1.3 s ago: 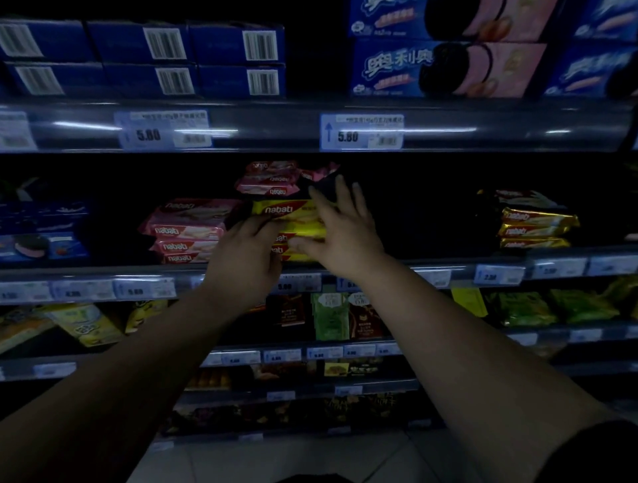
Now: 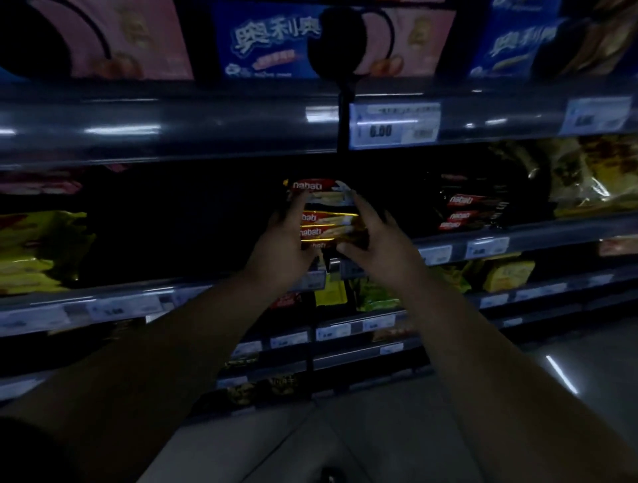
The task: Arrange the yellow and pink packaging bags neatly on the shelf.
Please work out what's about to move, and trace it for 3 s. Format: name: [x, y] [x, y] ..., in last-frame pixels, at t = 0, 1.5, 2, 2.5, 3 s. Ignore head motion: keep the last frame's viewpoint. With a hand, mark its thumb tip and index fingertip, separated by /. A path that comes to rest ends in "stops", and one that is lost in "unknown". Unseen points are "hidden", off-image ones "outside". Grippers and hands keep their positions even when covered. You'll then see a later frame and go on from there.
stack of gold Nabati wafer packs: [324, 215] [83, 255] [137, 257] hidden hidden
stack of black Nabati wafer packs: [472, 204] [472, 204] [472, 204] [476, 198] [458, 200]
left hand: [317, 247]/[305, 183] [147, 305]/[106, 228] [385, 266]/[368, 192] [472, 223]/[456, 173] [443, 213]/[442, 173]
right hand: [339, 240]/[357, 186] [170, 294]/[170, 217] [396, 261]/[409, 206] [484, 220]/[521, 166] [476, 215]/[486, 177]

